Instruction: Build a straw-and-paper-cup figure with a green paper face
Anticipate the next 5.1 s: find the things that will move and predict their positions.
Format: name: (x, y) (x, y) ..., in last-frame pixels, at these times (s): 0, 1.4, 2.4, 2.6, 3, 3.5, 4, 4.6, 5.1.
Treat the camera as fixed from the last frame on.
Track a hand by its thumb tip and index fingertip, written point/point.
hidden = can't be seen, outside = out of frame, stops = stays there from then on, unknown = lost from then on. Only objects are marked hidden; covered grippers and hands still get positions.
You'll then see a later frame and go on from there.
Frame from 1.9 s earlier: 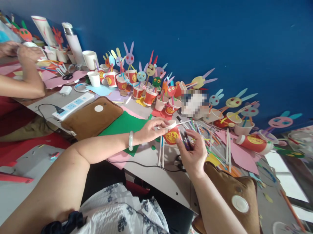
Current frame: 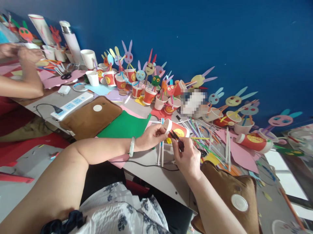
red paper cup with gold emblem: (176, 131) (173, 133) (170, 134) (170, 134) (170, 135) (170, 136) (168, 138) (165, 140) (169, 135)

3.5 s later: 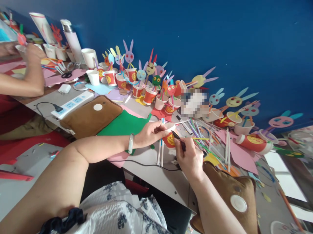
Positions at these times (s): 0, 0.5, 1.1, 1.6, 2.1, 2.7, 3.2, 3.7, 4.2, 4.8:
red paper cup with gold emblem: (170, 136) (168, 138) (165, 140) (169, 134) (170, 133) (170, 135) (167, 139) (164, 141) stops

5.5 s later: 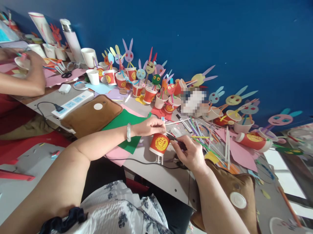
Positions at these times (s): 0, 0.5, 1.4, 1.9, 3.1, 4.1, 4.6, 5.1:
red paper cup with gold emblem: (160, 143) (160, 144) (162, 137) (173, 142) (165, 144) (169, 135) (171, 132) (173, 130)
small black thread snips: (176, 140) (176, 141) hidden hidden (184, 136) (178, 137) stops
left hand: (172, 133)/(163, 134) (171, 131)/(162, 134) (170, 128)/(162, 128) (167, 134)/(165, 134) (170, 139)/(167, 136) (173, 131)/(165, 133) stops
right hand: (172, 141)/(177, 144) (172, 141)/(174, 143) (186, 134)/(184, 140) (184, 134)/(179, 132) (176, 136)/(177, 140) stops

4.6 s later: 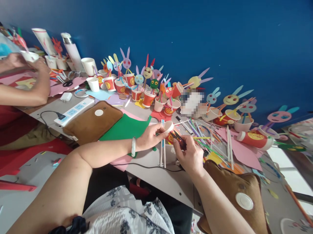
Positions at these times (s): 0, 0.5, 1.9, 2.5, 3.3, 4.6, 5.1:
red paper cup with gold emblem: (171, 135) (174, 133) (174, 132) (173, 133) (172, 133) (166, 141) (158, 144)
left hand: (172, 133)/(165, 136) (172, 135)/(164, 137) (173, 135)/(165, 139) (173, 134)/(163, 138) (172, 135)/(163, 138) (173, 132)/(164, 134) (170, 134)/(158, 135)

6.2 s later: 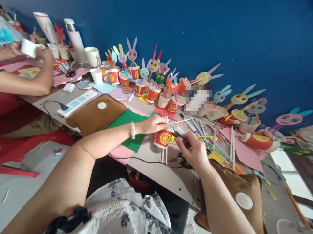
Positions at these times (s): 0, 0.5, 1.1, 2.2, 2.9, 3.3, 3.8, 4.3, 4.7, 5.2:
red paper cup with gold emblem: (163, 137) (166, 137) (168, 136) (170, 134) (172, 134) (167, 140) (163, 142) (162, 142) (161, 144) (161, 147)
small black thread snips: (180, 137) (180, 136) (182, 137) (183, 137) (184, 136) (183, 138) (177, 139) (177, 141) (177, 143) (177, 144)
left hand: (174, 127)/(162, 128) (174, 127)/(162, 128) (174, 125)/(165, 130) (173, 126)/(170, 130) (176, 126)/(170, 131) (175, 127)/(166, 131) (175, 130)/(164, 134) (174, 130)/(162, 133) (175, 133)/(163, 136) (174, 135)/(164, 137)
right hand: (176, 138)/(181, 140) (176, 138)/(181, 140) (176, 137)/(181, 138) (177, 136)/(183, 139) (179, 136)/(183, 137) (179, 140)/(181, 137) (178, 142)/(178, 142) (177, 144)/(177, 144) stops

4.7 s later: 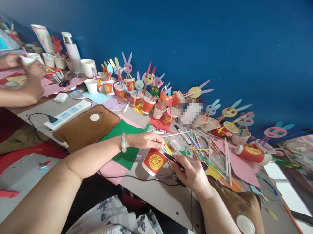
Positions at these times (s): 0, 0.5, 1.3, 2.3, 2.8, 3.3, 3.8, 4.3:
red paper cup with gold emblem: (155, 162) (155, 164) (164, 156) (162, 161) (164, 164) (166, 151) (167, 145) (167, 148)
small black thread snips: (171, 159) (172, 160) (176, 161) (179, 154) (181, 156) (182, 152) (174, 151) (175, 153)
left hand: (170, 150)/(157, 151) (168, 152)/(158, 153) (172, 146)/(170, 146) (168, 150)/(165, 149) (170, 156)/(165, 153) (171, 144)/(166, 143) (169, 143)/(165, 142) (171, 146)/(166, 145)
right hand: (172, 161)/(172, 160) (172, 163)/(171, 161) (171, 160)/(174, 158) (173, 154)/(173, 153) (174, 155)/(175, 154) (176, 151)/(177, 148) (171, 152)/(171, 149) (171, 153)/(170, 152)

